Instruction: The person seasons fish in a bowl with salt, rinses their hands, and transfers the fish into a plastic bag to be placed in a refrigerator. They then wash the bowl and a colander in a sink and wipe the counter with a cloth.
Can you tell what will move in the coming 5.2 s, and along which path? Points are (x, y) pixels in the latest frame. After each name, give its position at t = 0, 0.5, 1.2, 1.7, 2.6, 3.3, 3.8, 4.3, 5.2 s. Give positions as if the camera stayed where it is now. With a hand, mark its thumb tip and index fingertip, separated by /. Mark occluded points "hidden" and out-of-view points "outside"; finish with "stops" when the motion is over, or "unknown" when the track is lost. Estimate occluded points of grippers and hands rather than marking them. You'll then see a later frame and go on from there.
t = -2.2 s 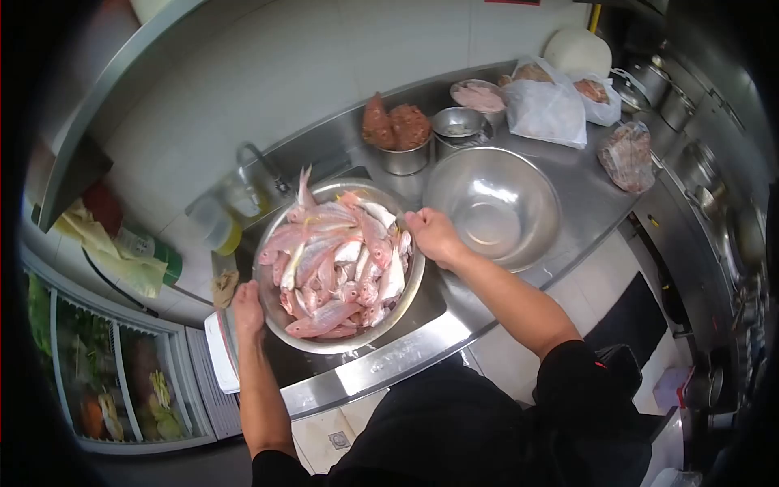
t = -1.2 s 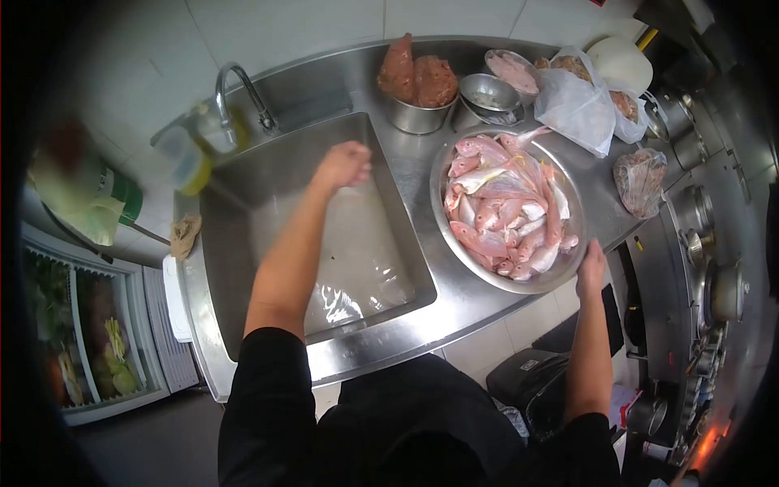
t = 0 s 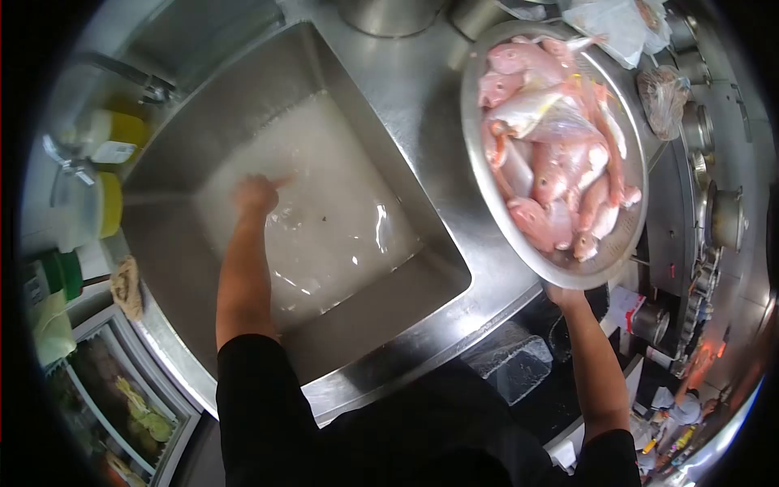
left hand: (278, 184)/(261, 182) outside (293, 235)/(259, 206) (175, 117)/(165, 94) (153, 321)/(155, 302) (122, 223)/(142, 192) (137, 150)/(150, 136) (249, 217)/(243, 204) (260, 271)/(244, 256)
right hand: (544, 255)/(545, 239) (554, 252)/(584, 227) (545, 290)/(572, 250) (474, 301)/(526, 264) (137, 169)/(138, 167) (141, 252)/(144, 210) (310, 270)/(329, 263) (354, 300)/(337, 281) (667, 206)/(675, 179)

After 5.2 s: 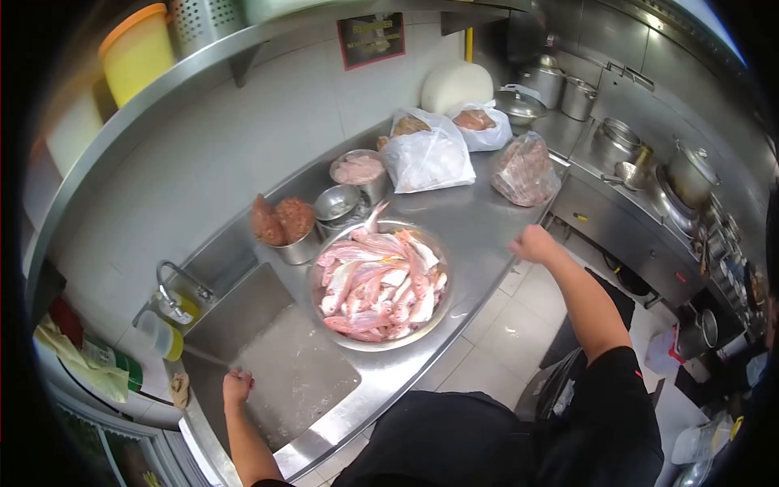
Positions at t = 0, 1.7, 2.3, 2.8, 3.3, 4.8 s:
clear plastic bag with blue print: hidden hidden outside (395, 73) (438, 452) hidden
crumpled spare plastic bag: hidden hidden hidden outside (442, 486) outside
left hand: (252, 373)/(248, 371) (376, 390)/(357, 407) (347, 370)/(323, 393) (407, 78)/(363, 95) outside (487, 446)/(487, 457)
right hand: (507, 259)/(515, 232) outside unknown

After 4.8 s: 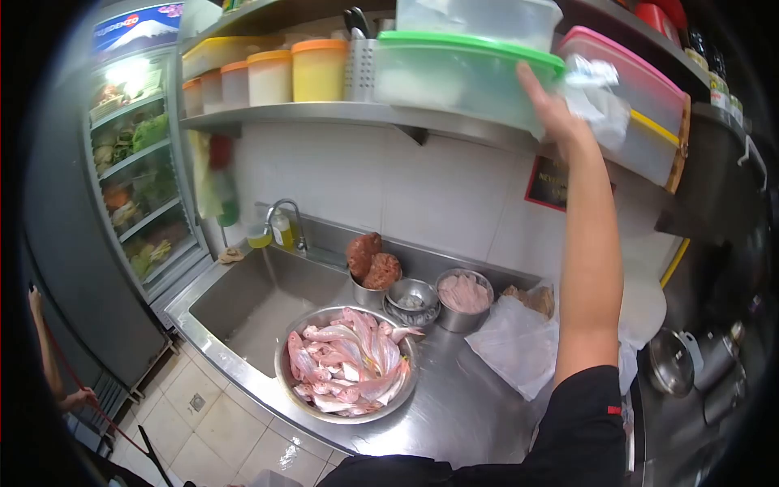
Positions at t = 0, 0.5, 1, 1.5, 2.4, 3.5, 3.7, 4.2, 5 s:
clear plastic bag with blue print: hidden (215, 419) (380, 108) (479, 212) (273, 323) hidden outside outside (326, 475)
crumpled spare plastic bag: (596, 100) (594, 109) (594, 118) (582, 107) (560, 140) stops
left hand: (240, 481)/(234, 484) (184, 369)/(170, 352) (535, 116)/(559, 108) (512, 118)/(548, 97) (249, 199)/(235, 196) unknown
right hand: (522, 61)/(538, 72) (551, 93)/(541, 88) (534, 132)/(539, 113) (550, 124)/(551, 108) (342, 262)/(361, 217) outside outside outside (418, 456)/(404, 448)

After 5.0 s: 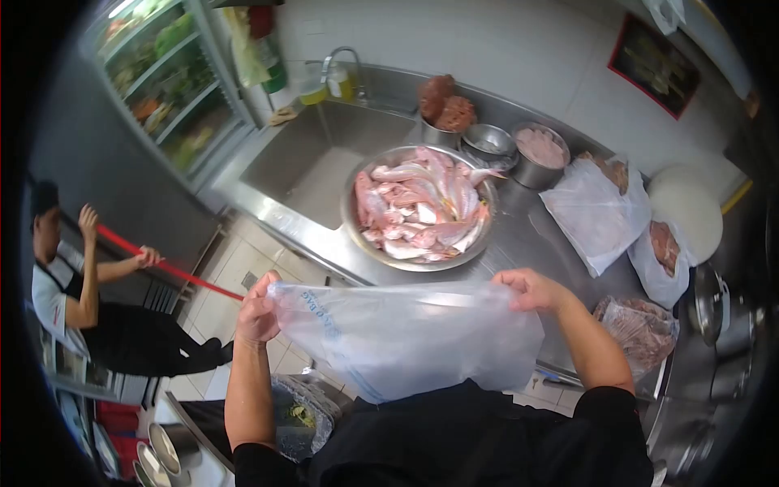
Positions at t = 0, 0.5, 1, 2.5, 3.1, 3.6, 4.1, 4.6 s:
steel colander: (419, 207) (419, 207) (419, 207) (429, 211) (437, 199) (452, 131) (562, 183) (578, 192)
clear plastic bag with blue print: (404, 335) (423, 296) (417, 249) (428, 245) (437, 238) (459, 177) (557, 236) (558, 241)
pile of pink fish: (419, 205) (419, 205) (419, 205) (430, 208) (436, 194) (451, 129) (561, 192) (567, 219)
left hand: (277, 303)/(279, 293) (321, 246)/(328, 248) (346, 187)/(348, 194) (348, 180)/(348, 180) (341, 157)/(358, 167) (357, 103)/(370, 102) (479, 152)/(487, 158) (503, 154)/(510, 158)
right hand: (507, 310)/(490, 302) (504, 298)/(491, 288) (488, 239)/(490, 239) (510, 216)/(510, 223) (536, 207)/(536, 201) (554, 140)/(540, 136) (651, 204)/(628, 197) (641, 247)/(625, 236)

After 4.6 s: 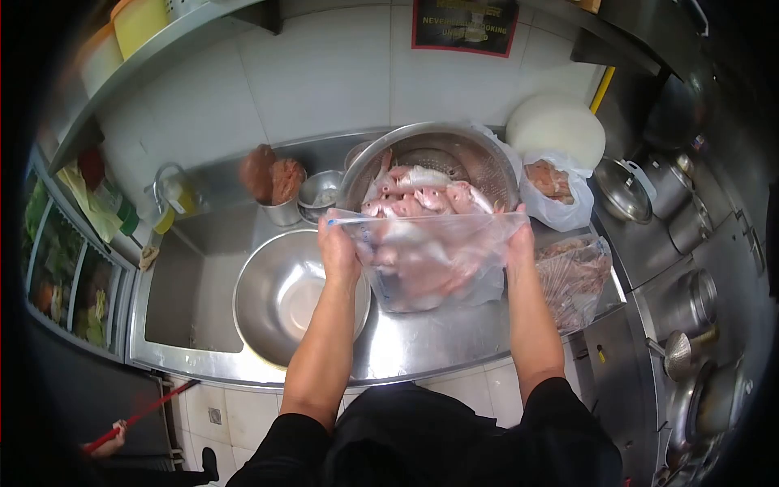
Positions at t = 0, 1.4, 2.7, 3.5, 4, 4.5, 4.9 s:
steel colander: (430, 195) (392, 185) (296, 298) stops
clear plastic bag with blue print: (432, 258) (454, 307) (457, 313) (486, 330) (470, 338) (467, 329) (476, 319)
pile of pink fish: (430, 231) (439, 316) (466, 326) (491, 346) (476, 345) (473, 336) (480, 327)
left hand: (332, 213)/(342, 211) (303, 289)/(310, 275) (371, 300)/(358, 312) (484, 297)/(459, 286) (483, 264)/(470, 247) (459, 258)/(461, 266) (458, 281)/(456, 273)
right hand: (523, 206)/(501, 205) (568, 244)/(543, 241) (515, 246)/(505, 234) (498, 237)/(494, 229) (504, 258)/(481, 255) (481, 256)/(477, 251) (472, 271)/(451, 250)

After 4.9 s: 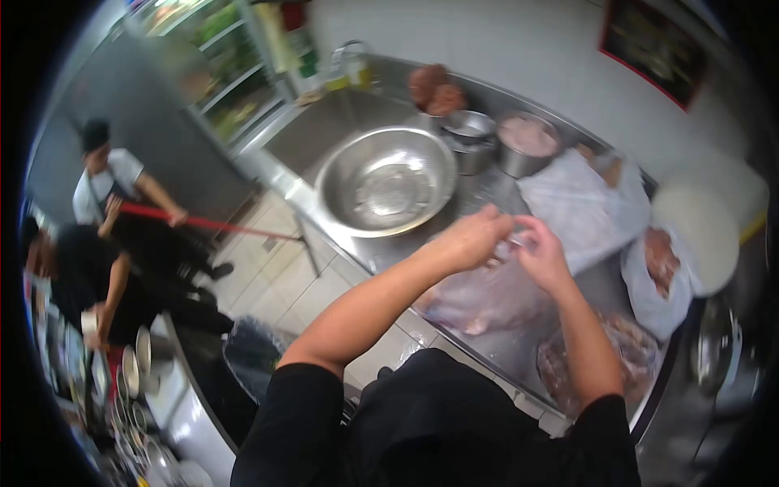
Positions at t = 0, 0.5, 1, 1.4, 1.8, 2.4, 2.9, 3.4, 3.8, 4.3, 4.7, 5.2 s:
clear plastic bag with blue print: (487, 292) (502, 285) (501, 282) (494, 276) (501, 280) (488, 279) (489, 279) (477, 274) (462, 274) (530, 249) (411, 127) (263, 101)
pile of pink fish: (481, 298) (498, 291) (498, 289) (491, 283) (499, 284) (484, 286) (489, 284) (475, 277) (459, 276) (527, 255) (408, 135) (262, 104)
left hand: (497, 244)/(500, 236) (501, 231)/(501, 225) (479, 266)/(479, 264) (484, 251)/(471, 267) (503, 217)/(493, 212) (498, 254)/(500, 250) (488, 237)/(489, 230) (393, 259)/(383, 250) (281, 305)/(282, 312) (248, 297)/(246, 304) (234, 223)/(232, 229) (220, 249)/(219, 256)
right hand: (520, 252)/(517, 221) (523, 232)/(522, 223) (530, 214)/(530, 217) (529, 203)/(525, 206) (512, 218)/(507, 208) (520, 277)/(514, 251) (497, 242)/(491, 240) (495, 261)/(492, 247) (494, 260)/(495, 254) (574, 192)/(587, 186) (422, 51)/(432, 47) (268, 71)/(269, 70)

